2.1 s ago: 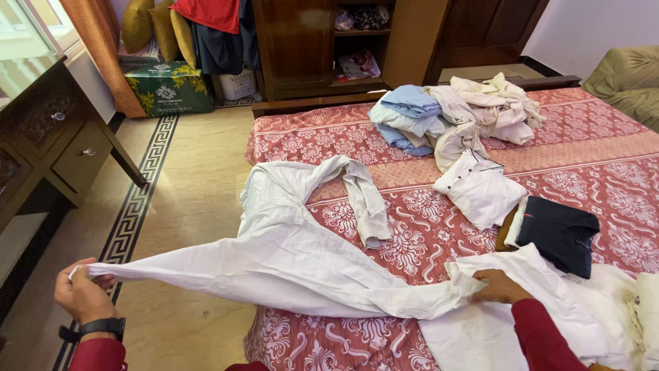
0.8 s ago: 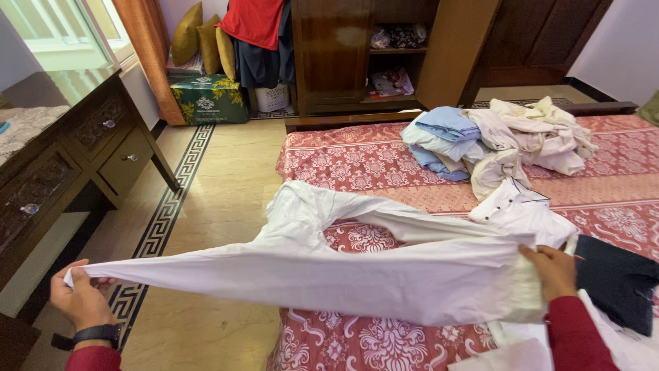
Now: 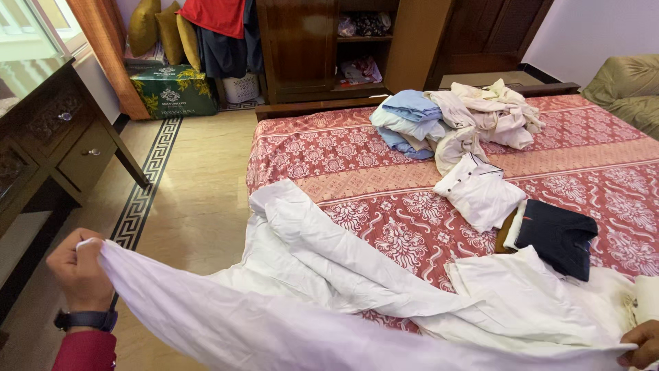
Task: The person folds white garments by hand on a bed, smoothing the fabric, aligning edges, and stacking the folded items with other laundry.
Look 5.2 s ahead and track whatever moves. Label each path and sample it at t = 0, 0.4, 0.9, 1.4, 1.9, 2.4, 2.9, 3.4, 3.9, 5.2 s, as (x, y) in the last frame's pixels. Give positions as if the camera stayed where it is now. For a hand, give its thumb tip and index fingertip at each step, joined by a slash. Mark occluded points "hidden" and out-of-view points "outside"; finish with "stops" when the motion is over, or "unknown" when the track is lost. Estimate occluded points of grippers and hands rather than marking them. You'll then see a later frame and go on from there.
white trousers: (304, 294) (299, 291) (366, 298) (336, 277) (337, 271) (339, 276) (329, 278) (329, 279) (328, 312) (333, 234)
left hand: (88, 240)/(104, 254) (128, 235)/(140, 244) (175, 187)/(176, 192) (270, 193)/(275, 186) (294, 195)/(289, 190) (285, 187)/(285, 184) (241, 191)/(236, 191) (202, 194)/(192, 196) (185, 217)/(176, 218) (150, 156)/(149, 161)
right hand: (602, 359)/(598, 353) (563, 308)/(554, 302) (587, 293)/(589, 292) (525, 316)/(539, 326) (512, 310)/(522, 313) (533, 294)/(541, 293) (506, 343)/(509, 326) (518, 316)/(522, 296) outside (625, 214)/(626, 208)

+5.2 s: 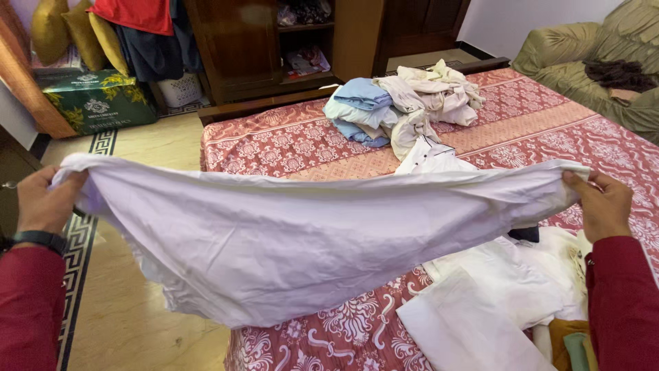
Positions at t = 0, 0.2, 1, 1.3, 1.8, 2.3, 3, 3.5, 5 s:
white trousers: (304, 235) (305, 232) (312, 307) (303, 302) (303, 291) (303, 262) (314, 288) (315, 273) (326, 263)
left hand: (81, 176)/(82, 183) (87, 148)/(81, 160) (141, 241)/(137, 236) (137, 238)/(134, 237) (110, 250)/(102, 249) (78, 233)/(65, 236) (93, 259)/(81, 254) (90, 243)/(84, 239) (93, 231)/(77, 232)
right hand: (569, 178)/(569, 173) (567, 185)/(566, 183) (459, 248)/(456, 249) (441, 232)/(443, 230) (476, 224)/(475, 225) (531, 198)/(530, 198) (526, 215)/(524, 211) (526, 203)/(526, 198) (550, 192)/(550, 194)

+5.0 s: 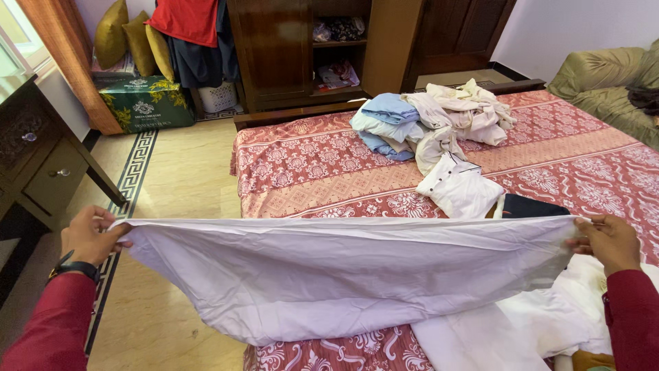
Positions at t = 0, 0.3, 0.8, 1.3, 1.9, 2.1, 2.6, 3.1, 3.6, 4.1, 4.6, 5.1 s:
white trousers: (340, 273) (334, 265) (344, 251) (384, 156) (371, 276) (370, 286) (369, 294) (375, 298) (367, 298) (358, 286) (356, 290) (347, 279)
left hand: (129, 223)/(115, 222) (108, 208)/(107, 210) (149, 162)/(163, 158) (173, 109)/(186, 100) (193, 273)/(190, 265) (203, 279)/(200, 268) (228, 281)/(230, 274) (295, 319)/(298, 287) (259, 257)/(249, 241) (250, 237)/(240, 244) (235, 233)/(227, 230) (204, 219)/(196, 208)
right hand: (577, 220)/(577, 222) (584, 212)/(577, 215) (573, 209)/(569, 217) outside (605, 332)/(621, 321) (601, 345)/(621, 324) (521, 310)/(527, 299) (445, 308)/(447, 290) (441, 270)/(460, 268) (462, 256)/(471, 259) (467, 258)/(470, 263) (478, 244)/(478, 243)

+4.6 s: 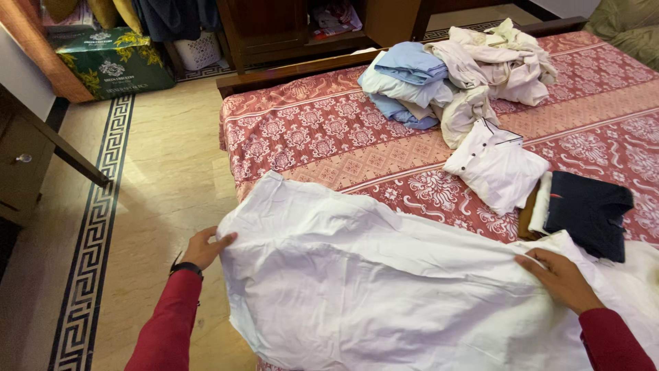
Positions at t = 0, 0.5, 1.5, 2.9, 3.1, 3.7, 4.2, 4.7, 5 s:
white trousers: (381, 297) (373, 290) (377, 304) (410, 217) (443, 169) (421, 271) (424, 276) (428, 295) (426, 293)
left hand: (235, 236)/(225, 230) (196, 225)/(184, 209) (154, 235)/(170, 221) (257, 169)/(262, 165) (261, 153)/(250, 126) (248, 280)/(241, 263) (244, 264)/(235, 261) (296, 282)/(293, 259) (372, 289)/(380, 255)
right hand: (520, 264)/(521, 267) (545, 255)/(542, 250) (625, 322)/(588, 286) (614, 219)/(591, 207) (649, 199)/(658, 173) (575, 319)/(586, 302) (618, 312)/outside (600, 323)/(631, 312) (586, 353)/(563, 332)

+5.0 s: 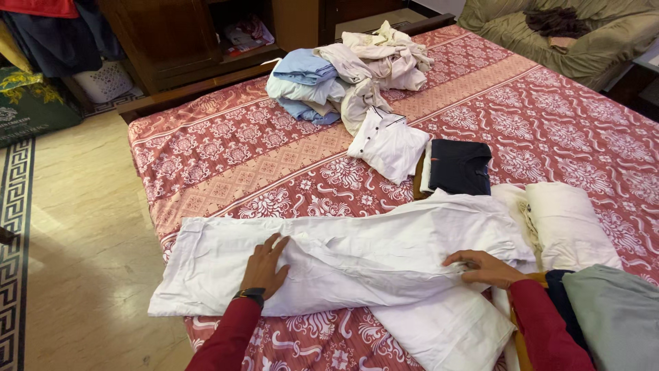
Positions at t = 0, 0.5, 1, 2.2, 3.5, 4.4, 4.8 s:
white trousers: (340, 262) (335, 255) (336, 254) (324, 257) (315, 261) (309, 259) (308, 259)
left hand: (285, 268)/(286, 235) (277, 256)/(276, 240) (279, 272)/(258, 243) (285, 260)/(266, 237) stops
right hand: (462, 276)/(447, 265) (455, 251)/(455, 246) (456, 253)/(455, 245) (505, 241)/(530, 246) (443, 249)/(454, 233) (444, 232)/(452, 233) (402, 254)/(407, 232)

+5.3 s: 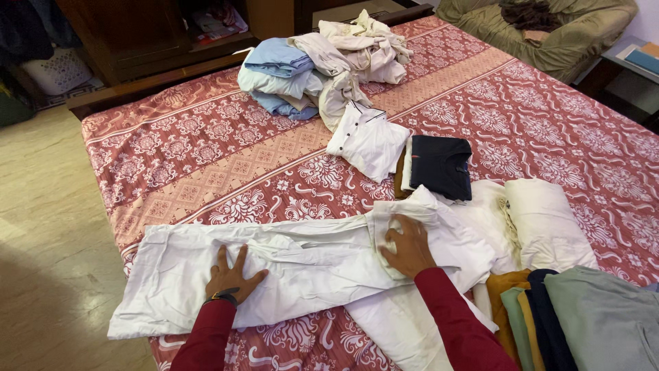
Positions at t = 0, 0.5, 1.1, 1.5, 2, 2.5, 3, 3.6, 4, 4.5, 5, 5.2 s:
white trousers: (288, 270) (288, 273) (250, 279) (259, 272) (251, 271) (228, 274) (228, 271) (261, 277) (263, 273) (259, 272) (253, 270) (252, 275)
left hand: (267, 273)/(243, 244) (267, 277)/(235, 246) (316, 255)/(328, 249) (321, 273)/(314, 256) (299, 283)/(286, 255) (248, 278)/(247, 255) (250, 298)/(233, 258) (345, 299)/(354, 285) (327, 277)/(336, 239) (331, 295)/(327, 234) (323, 304)/(327, 234) (326, 309)/(327, 236)
right hand: (383, 245)/(391, 232) (433, 243)/(452, 236) (333, 272)/(330, 242) (353, 265)/(362, 244) (336, 258)/(350, 239) (293, 256)/(290, 245) (302, 258)/(306, 252) (376, 240)/(360, 244) (360, 251)/(359, 242) (359, 251)/(361, 239) (343, 259)/(340, 234) (332, 272)/(338, 231)

